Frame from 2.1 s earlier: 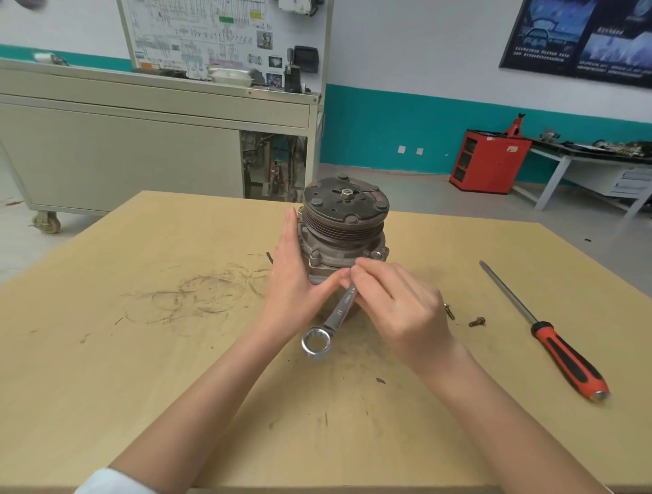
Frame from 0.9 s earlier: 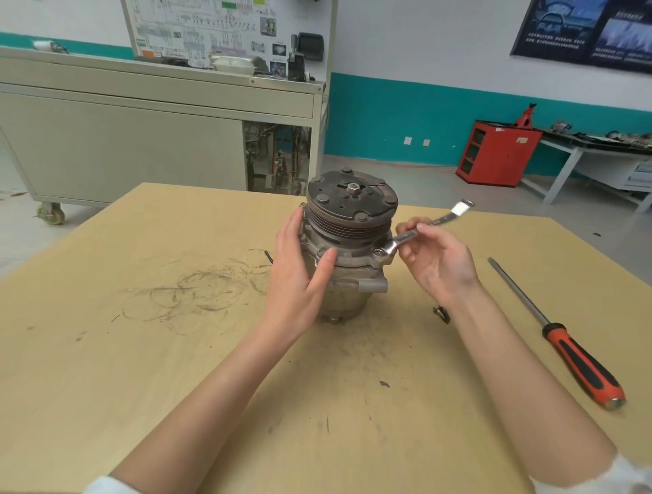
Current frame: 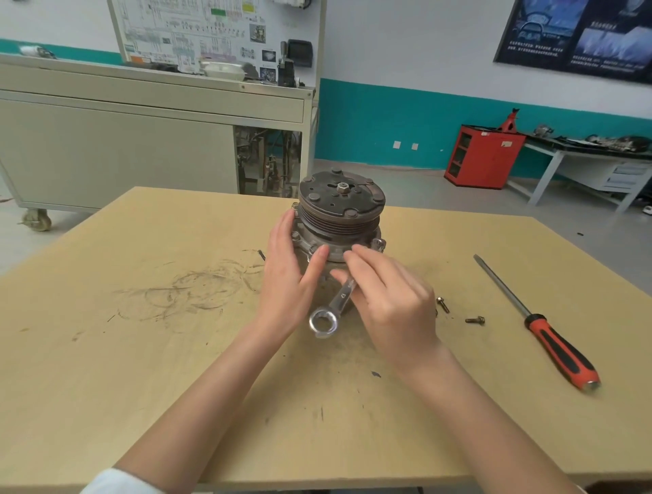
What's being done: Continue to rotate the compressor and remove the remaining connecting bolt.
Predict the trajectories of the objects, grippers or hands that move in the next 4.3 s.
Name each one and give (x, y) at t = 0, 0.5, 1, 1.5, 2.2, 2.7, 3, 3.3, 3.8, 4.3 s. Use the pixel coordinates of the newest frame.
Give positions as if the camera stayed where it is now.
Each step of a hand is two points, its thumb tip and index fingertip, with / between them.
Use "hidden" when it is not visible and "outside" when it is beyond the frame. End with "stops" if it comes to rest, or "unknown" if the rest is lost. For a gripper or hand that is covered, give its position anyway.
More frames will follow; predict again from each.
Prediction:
silver ring wrench: (347, 288) (327, 301) (355, 296) (448, 249) (453, 196) (319, 271) (350, 286) (448, 238) (443, 193) (352, 290)
right hand: (340, 261)/(355, 253) (321, 269)/(332, 264) (339, 269)/(348, 255) (418, 245)/(413, 242) (431, 184)/(410, 201) (324, 257)/(330, 253) (336, 261)/(342, 258) (419, 233)/(421, 229) (428, 180)/(405, 197) (335, 266)/(349, 258)

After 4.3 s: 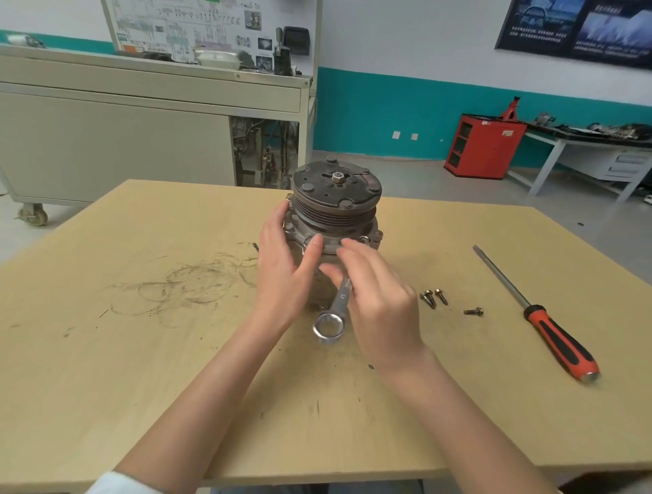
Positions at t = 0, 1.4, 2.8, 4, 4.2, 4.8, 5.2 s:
silver ring wrench: (346, 283) (367, 275) (447, 269) (437, 280) (419, 218) (409, 282) (443, 265)
left hand: (318, 234)/(287, 202) (318, 234)/(288, 202) (342, 248)/(356, 238) (342, 255)/(340, 209) (340, 253)/(328, 201) (341, 258)/(321, 204) (336, 251)/(281, 189)
right hand: (329, 258)/(344, 250) (339, 249)/(349, 239) (453, 261)/(435, 257) (408, 252)/(396, 252) (405, 214)/(398, 217) (380, 251)/(382, 248) (416, 245)/(398, 248)

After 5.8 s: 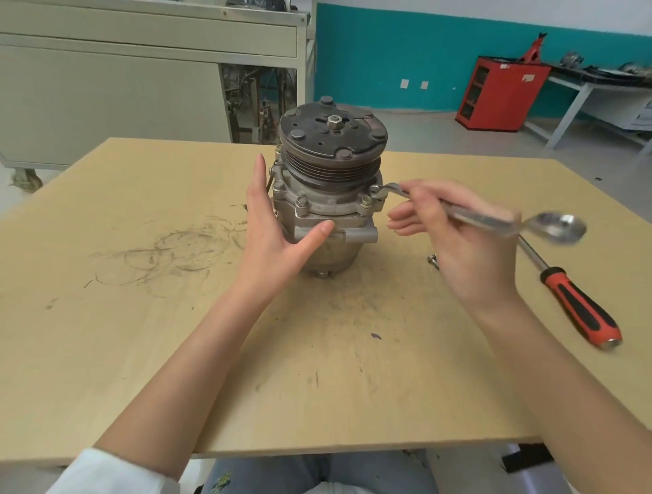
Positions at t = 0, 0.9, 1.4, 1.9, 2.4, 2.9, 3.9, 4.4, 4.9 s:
silver ring wrench: (464, 214) (449, 248) (432, 149) (381, 230) (387, 285) (344, 272) (363, 272) (431, 168) (461, 135)
right hand: (415, 188)/(399, 178) (410, 213)/(388, 208) (422, 131)/(408, 150) (339, 203)/(371, 206) (366, 230)/(378, 219) (331, 221)/(358, 228) (357, 226)/(356, 243) (411, 165)/(408, 158) (410, 123)/(405, 157)

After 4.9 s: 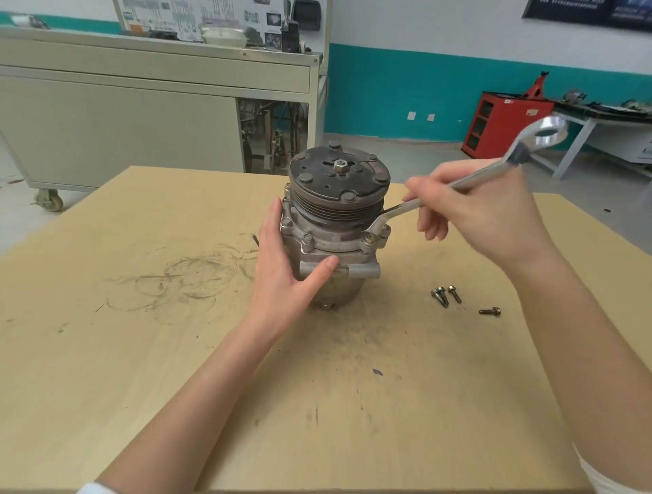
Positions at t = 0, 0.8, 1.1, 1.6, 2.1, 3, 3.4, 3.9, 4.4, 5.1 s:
silver ring wrench: (458, 184) (461, 245) (434, 204) (428, 256) (463, 273) (373, 282) (407, 308) (457, 214) (392, 283) (450, 225)
right hand: (411, 171)/(406, 201) (437, 235)/(421, 230) (419, 190)/(403, 199) (381, 217)/(391, 254) (422, 259)/(407, 253) (361, 238)/(371, 271) (384, 263)/(380, 277) (427, 206)/(417, 207) (378, 237)/(391, 275) (423, 220)/(411, 214)

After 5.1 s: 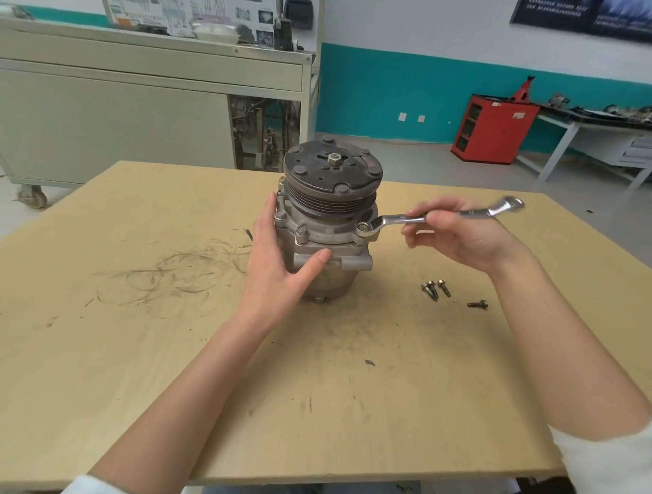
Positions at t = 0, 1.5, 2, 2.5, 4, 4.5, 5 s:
silver ring wrench: (440, 217) (441, 204) (393, 258) (452, 235) (448, 216) (468, 210) (338, 285)
right hand: (413, 212)/(402, 207) (416, 198)/(403, 202) (363, 216)/(379, 250) (420, 228)/(406, 223) (418, 212)/(409, 209) (423, 196)/(406, 207) (350, 247)/(352, 272)

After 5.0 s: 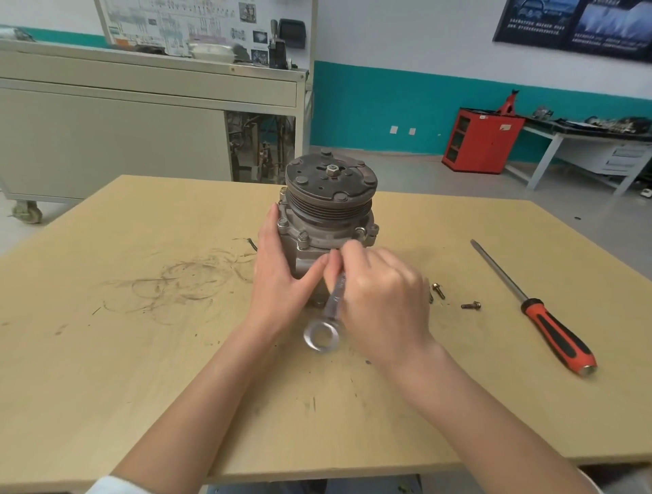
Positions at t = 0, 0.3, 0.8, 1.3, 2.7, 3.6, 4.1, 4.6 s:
silver ring wrench: (339, 285) (447, 246) (447, 232) (409, 294) (433, 222) (352, 297) (355, 297) (432, 227)
right hand: (349, 250)/(352, 273) (410, 240)/(396, 235) (397, 212)/(389, 235) (385, 261)/(374, 263) (407, 219)/(396, 215) (344, 253)/(344, 272) (351, 252)/(357, 261) (406, 222)/(396, 216)

